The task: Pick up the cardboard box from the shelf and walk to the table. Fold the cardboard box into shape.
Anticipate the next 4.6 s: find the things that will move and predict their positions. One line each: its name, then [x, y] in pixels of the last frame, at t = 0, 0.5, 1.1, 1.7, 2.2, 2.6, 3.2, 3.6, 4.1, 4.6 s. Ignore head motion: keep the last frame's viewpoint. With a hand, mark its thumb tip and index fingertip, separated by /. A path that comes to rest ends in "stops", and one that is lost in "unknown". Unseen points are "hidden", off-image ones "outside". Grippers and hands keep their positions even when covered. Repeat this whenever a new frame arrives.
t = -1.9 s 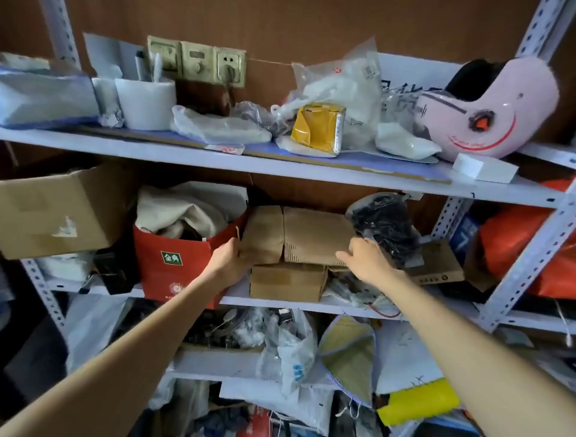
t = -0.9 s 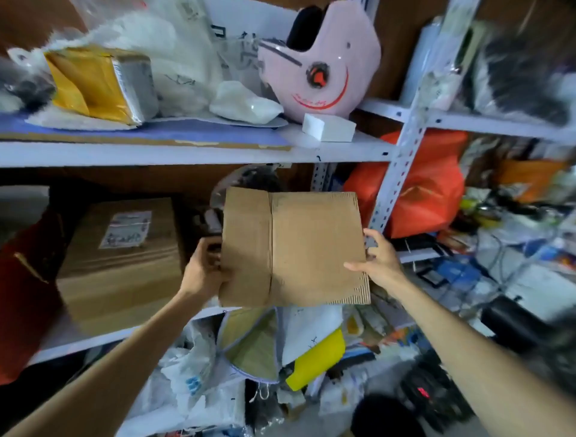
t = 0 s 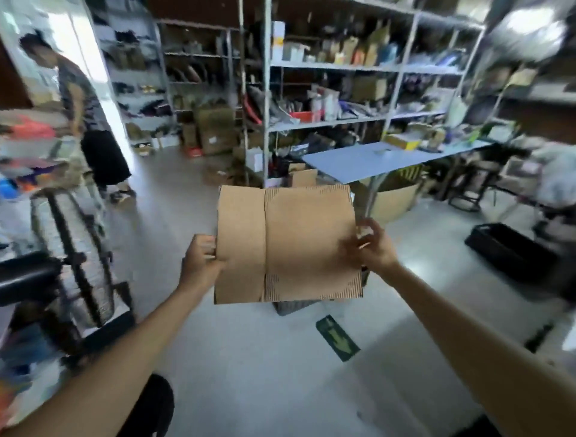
small brown cardboard box: [288, 243] [390, 219] [431, 175] [442, 152] [421, 138] [398, 134] [375, 130] stops
left hand: [232, 266]/[219, 246] [350, 221]/[343, 205] [401, 176]/[395, 168] [420, 156]/[413, 149] [401, 145]/[398, 141] [386, 140]/[380, 137] [365, 135]/[362, 134] [359, 136]/[357, 134] [371, 117]/[361, 124] [378, 129]/[368, 126]
right hand: [343, 253]/[353, 230] [440, 239]/[448, 222] [460, 184]/[471, 175] [466, 154]/[470, 148] [440, 137]/[442, 132] [413, 133]/[413, 128] [388, 128]/[385, 125] [381, 129]/[379, 127] [374, 128]/[372, 127] [371, 124]/[368, 126]

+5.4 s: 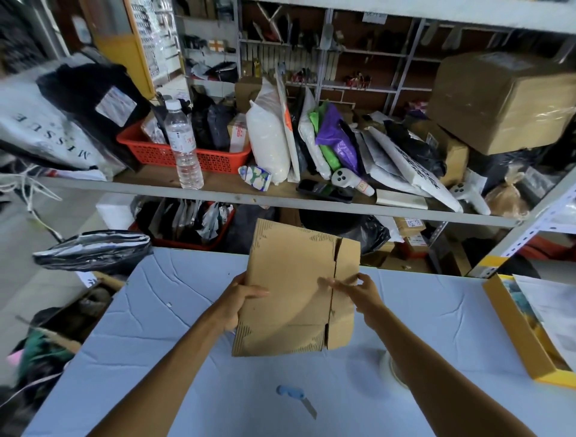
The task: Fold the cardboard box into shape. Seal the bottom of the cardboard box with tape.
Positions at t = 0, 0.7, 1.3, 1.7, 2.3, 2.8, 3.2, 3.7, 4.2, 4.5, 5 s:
small brown cardboard box: [297, 288] [299, 284] [299, 286] [299, 290] [297, 302] [298, 302] [299, 305] [302, 307] [309, 311] [311, 309] [314, 312]
roll of clear packing tape: [392, 371] [392, 371] [392, 371] [392, 371] [392, 371] [392, 371] [392, 371] [392, 371] [392, 371] [392, 371] [397, 361]
left hand: [270, 293]/[275, 277] [268, 275]/[258, 251] [268, 286]/[258, 258] [271, 298]/[266, 271] [263, 294]/[266, 297] [266, 294]/[253, 269] [266, 293]/[263, 282] [270, 296]/[265, 289] [273, 293]/[272, 279] [276, 294]/[271, 264] [276, 293]/[277, 269]
right hand: [328, 277]/[345, 277] [334, 279]/[348, 263] [330, 295]/[340, 257] [330, 293]/[336, 267] [336, 294]/[335, 290] [332, 298]/[342, 268] [331, 294]/[332, 279] [333, 299]/[330, 289] [337, 304]/[336, 275] [379, 332]/[373, 326] [396, 369]/[397, 353]

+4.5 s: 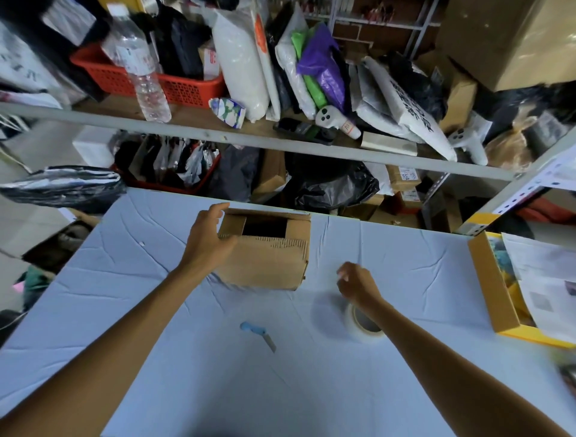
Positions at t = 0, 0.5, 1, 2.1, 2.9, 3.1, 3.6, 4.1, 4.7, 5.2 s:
roll of clear packing tape: [364, 321] [361, 308] [329, 222] [271, 237] [303, 242] [308, 228] [307, 221] [332, 242] [333, 246] [326, 246]
left hand: [233, 236]/[229, 204] [229, 234]/[231, 209] [296, 205]/[303, 211] [275, 194]/[266, 201] [220, 196]/[219, 166] [214, 197]/[215, 187] [212, 191]/[206, 191] [212, 195]/[206, 197] [209, 230]/[203, 216] [207, 233]/[201, 233]
right hand: [343, 280]/[339, 274] [356, 315]/[360, 301] [330, 251]/[329, 221] [260, 249]/[266, 229] [292, 250]/[299, 244] [285, 242]/[295, 226] [279, 237]/[297, 221] [308, 213]/[330, 228] [297, 235]/[329, 239] [292, 236]/[322, 239]

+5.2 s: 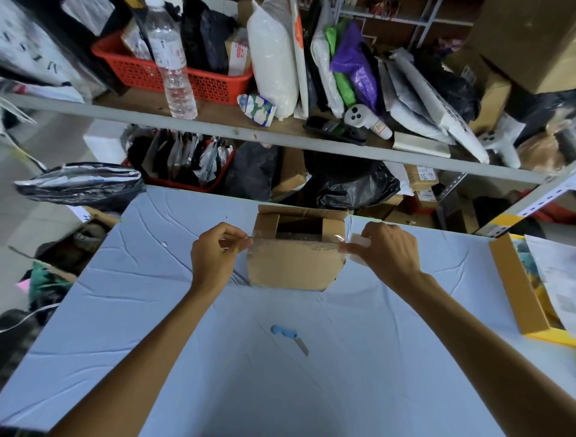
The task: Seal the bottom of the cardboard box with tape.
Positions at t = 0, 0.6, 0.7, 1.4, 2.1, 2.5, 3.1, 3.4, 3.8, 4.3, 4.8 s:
small brown cardboard box: [297, 250] [297, 250] [297, 250] [299, 244] [302, 245] [301, 241] stops
roll of clear packing tape: [365, 250] [365, 246] [364, 245] [368, 244] [374, 250] [369, 243] [365, 234] [364, 239] [368, 251] stops
left hand: [250, 236]/[244, 236] [251, 231]/[248, 233] [250, 232]/[248, 233] [261, 240]/[249, 224] [263, 238]/[264, 213] [265, 228]/[262, 216] [267, 229]/[263, 218] [263, 223]/[261, 218] [265, 223]/[263, 220] [259, 220]/[252, 231] [257, 224]/[255, 232]
right hand: [338, 240]/[367, 244] [338, 234]/[352, 218] [338, 233]/[352, 219] [341, 234]/[350, 215] [338, 241]/[337, 222] [334, 236]/[334, 228] [334, 225]/[353, 219] [335, 226]/[349, 224] [334, 233]/[353, 231] [330, 236]/[349, 234] [330, 238]/[346, 237]

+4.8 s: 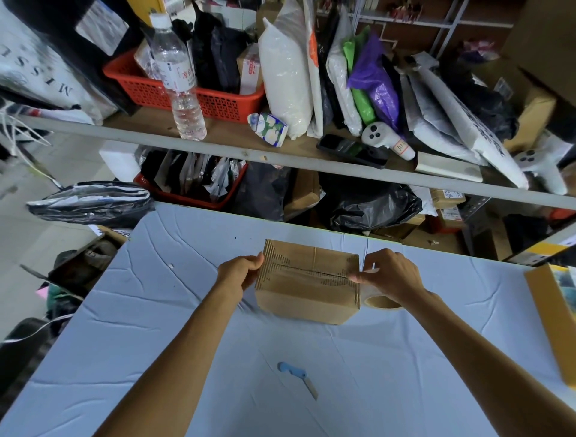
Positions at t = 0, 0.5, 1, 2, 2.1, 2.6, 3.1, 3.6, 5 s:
small brown cardboard box: [308, 281] [308, 282] [309, 282] [283, 280] [281, 278] [288, 279] [286, 276] [287, 277] [297, 270]
roll of clear packing tape: [383, 293] [382, 294] [380, 292] [373, 301] [368, 300] [372, 340] [385, 354] [383, 369] [379, 375]
left hand: [264, 254]/[263, 263] [267, 254]/[260, 259] [293, 260]/[269, 255] [262, 257]/[238, 242] [260, 254]/[237, 239] [272, 249]/[258, 231] [325, 286]/[312, 259] [324, 310]/[313, 257] [306, 391]/[303, 373]
right hand: [344, 273]/[362, 272] [344, 272]/[360, 271] [343, 272]/[361, 269] [347, 285]/[363, 283] [354, 293]/[354, 278] [345, 319]/[345, 312] [348, 319]/[354, 324] [360, 337]/[354, 333] [348, 344]/[355, 345]

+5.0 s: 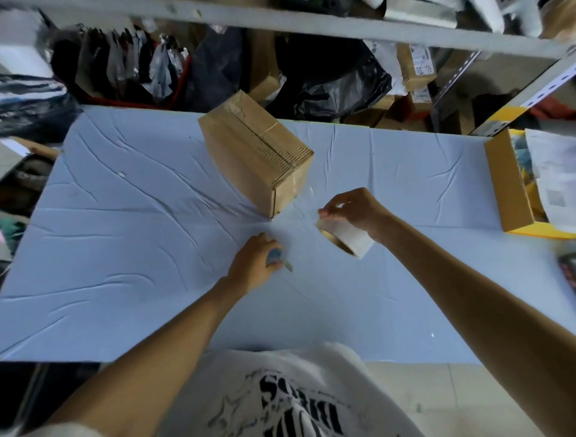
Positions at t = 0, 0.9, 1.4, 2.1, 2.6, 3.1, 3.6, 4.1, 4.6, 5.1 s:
small brown cardboard box: [256, 153] [256, 153] [256, 153] [256, 153] [257, 143] stops
roll of clear packing tape: [345, 235] [350, 231] [353, 233] [349, 231] [349, 234] [347, 233] [375, 248] [361, 260] [359, 254] [349, 236]
small blue-handled knife: [276, 258] [273, 207] [288, 183] [290, 182] [293, 182] [288, 184] [286, 191] [290, 191] [291, 187] [280, 206]
left hand: [281, 265]/[277, 252] [291, 202]/[278, 211] [299, 179]/[290, 185] [305, 177]/[292, 184] [310, 180]/[298, 183] [300, 182]/[291, 190] [298, 191]/[291, 193] [303, 189]/[294, 191] [302, 184]/[294, 185] [299, 201]/[288, 207]
right hand: [315, 214]/[322, 214] [317, 210]/[327, 213] [320, 206]/[328, 208] [317, 205]/[323, 208] [321, 206]/[323, 209] [318, 206]/[321, 208] [341, 236]/[346, 236] [333, 242]/[334, 248] [332, 251]/[318, 223] [327, 249]/[338, 223]

